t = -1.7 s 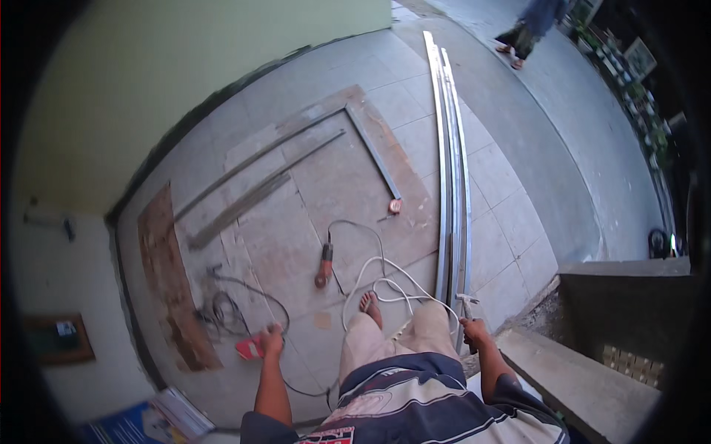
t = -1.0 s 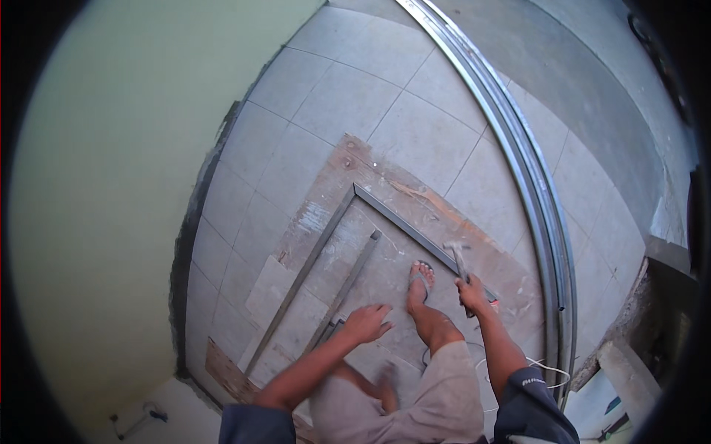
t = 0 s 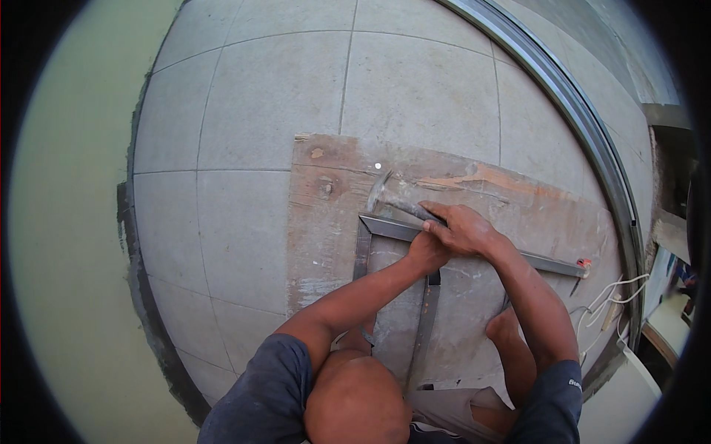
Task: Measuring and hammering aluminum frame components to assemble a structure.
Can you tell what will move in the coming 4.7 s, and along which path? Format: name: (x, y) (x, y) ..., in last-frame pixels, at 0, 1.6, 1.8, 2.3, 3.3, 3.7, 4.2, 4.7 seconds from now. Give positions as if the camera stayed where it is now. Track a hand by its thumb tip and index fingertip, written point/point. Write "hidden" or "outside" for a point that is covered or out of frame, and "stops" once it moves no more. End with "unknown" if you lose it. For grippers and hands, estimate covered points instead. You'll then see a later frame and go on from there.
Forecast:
claw hammer: (400, 204) (390, 201) (425, 189) (519, 318) stops
red tape measure: (583, 266) (583, 266) (583, 266) (583, 266) (420, 263) (414, 265) (424, 276) (330, 248)
left hand: (455, 247)/(461, 227) (461, 240)/(462, 224) (456, 238)/(453, 228) (452, 249)/(463, 227) (439, 243)/(436, 241) (434, 283)/(425, 232) (428, 300)/(435, 260) (291, 237)/(286, 238)
right hand: (430, 223)/(427, 203) (420, 216)/(422, 198) (460, 230)/(468, 217) (531, 315)/(542, 317) (448, 291)/(452, 260) (443, 285)/(446, 265) (441, 283)/(447, 272) (579, 255)/(578, 256)

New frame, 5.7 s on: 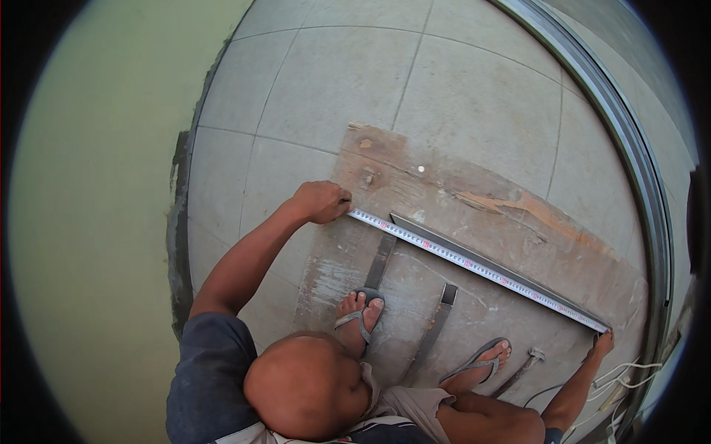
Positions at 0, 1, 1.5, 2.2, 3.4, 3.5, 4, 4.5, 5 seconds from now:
claw hammer: (520, 371) (520, 371) (520, 371) (520, 371) (492, 197) (456, 194) (478, 106) (477, 117) (445, 173)
red tape measure: (343, 204) (350, 210) (358, 232) (370, 267) (269, 228) stops
right hand: (610, 329)/(611, 324) (611, 329)/(611, 326) (611, 328)/(610, 324) (577, 319)/(581, 304) (515, 238)/(522, 213) (474, 217)/(479, 194) (488, 146)/(494, 124) (480, 161)/(489, 145) (461, 208)/(459, 183)

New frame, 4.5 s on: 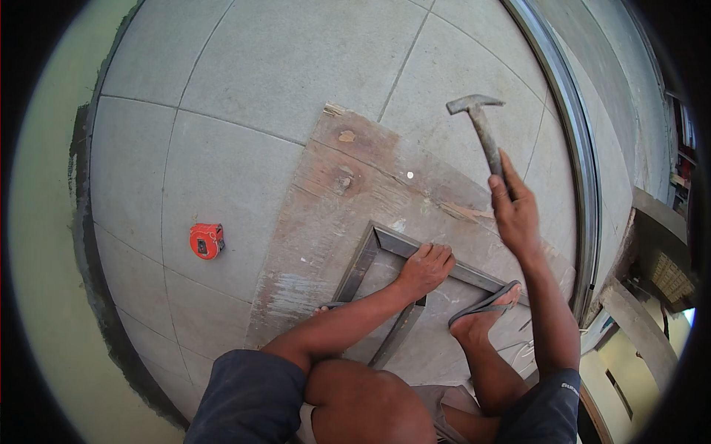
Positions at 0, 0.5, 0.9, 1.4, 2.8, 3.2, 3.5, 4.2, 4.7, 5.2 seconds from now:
claw hammer: (484, 133) (433, 181) (454, 165) (407, 226) (479, 146) (475, 145) (451, 160) (436, 182) (428, 204) (439, 238)
right hand: (486, 186)/(489, 165) (456, 227)/(454, 199) (465, 232)/(464, 204) (452, 252)/(448, 223) (470, 214)/(477, 183) (465, 217)/(468, 187) (465, 215)/(463, 184) (465, 219)/(464, 189) (452, 257)/(448, 221) (449, 275)/(446, 252)

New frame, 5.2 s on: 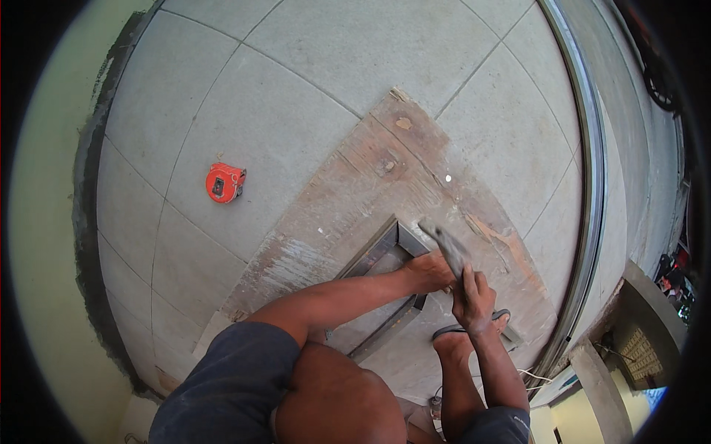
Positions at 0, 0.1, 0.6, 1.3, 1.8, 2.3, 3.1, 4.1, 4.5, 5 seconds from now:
claw hammer: (447, 249) (429, 266) (425, 261) (431, 206) (470, 160) (521, 146) (484, 176) (472, 163) (421, 223) (420, 220)
left hand: (448, 279)/(450, 273) (451, 278)/(449, 273) (452, 277)/(451, 270) (440, 290)/(446, 270) stops
right hand: (453, 285)/(459, 260) (450, 289)/(453, 269) (450, 289)/(447, 266) (465, 227)/(460, 207) (487, 206)/(483, 184) (514, 192)/(511, 172) (470, 239)/(469, 213) (478, 212)/(473, 197) (454, 242)/(446, 219) (451, 246)/(446, 222)

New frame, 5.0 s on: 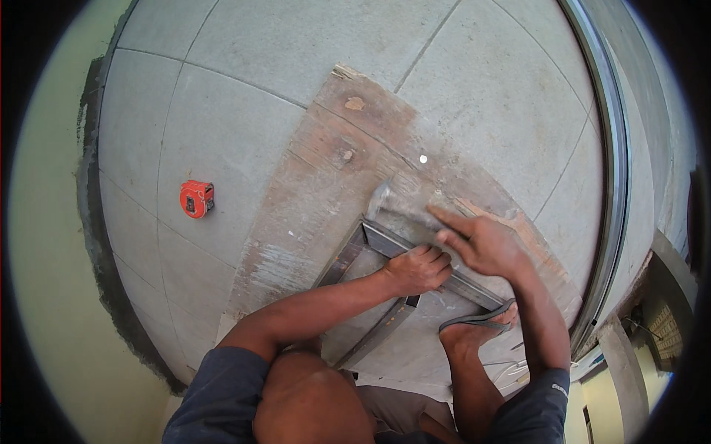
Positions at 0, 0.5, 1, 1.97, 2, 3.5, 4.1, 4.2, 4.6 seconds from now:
claw hammer: (407, 210) (455, 145) (502, 142) (420, 216) (430, 215) (429, 231) (402, 228) (399, 226) (482, 171)
left hand: (441, 284)/(442, 269) (440, 285)/(442, 268) (440, 287)/(443, 269) (440, 278)/(444, 263) (439, 278)/(443, 263) (437, 261)/(444, 250) (444, 262)/(445, 250) (444, 262)/(443, 249) (439, 276)/(446, 252)
right hand: (444, 239)/(440, 209) (478, 193)/(473, 165) (508, 206)/(506, 173) (441, 258)/(442, 232) (445, 257)/(449, 228) (432, 270)/(441, 247) (414, 269)/(421, 243) (415, 266)/(419, 240) (458, 247)/(470, 214)

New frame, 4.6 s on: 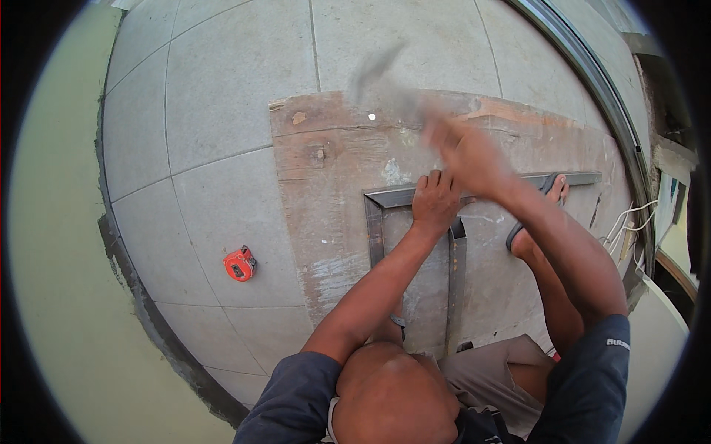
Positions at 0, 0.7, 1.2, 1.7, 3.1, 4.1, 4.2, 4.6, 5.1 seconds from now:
claw hammer: (398, 91) (396, 115) (416, 133) (389, 185) (380, 144) (417, 142) (418, 142) (414, 155) (465, 143)
right hand: (429, 153)/(423, 127) (414, 150)/(412, 127) (447, 167)/(440, 142) (424, 202)/(415, 177) (418, 166)/(406, 145) (449, 168)/(442, 143) (451, 169)/(445, 144) (445, 180)/(437, 154) (487, 181)/(487, 154)

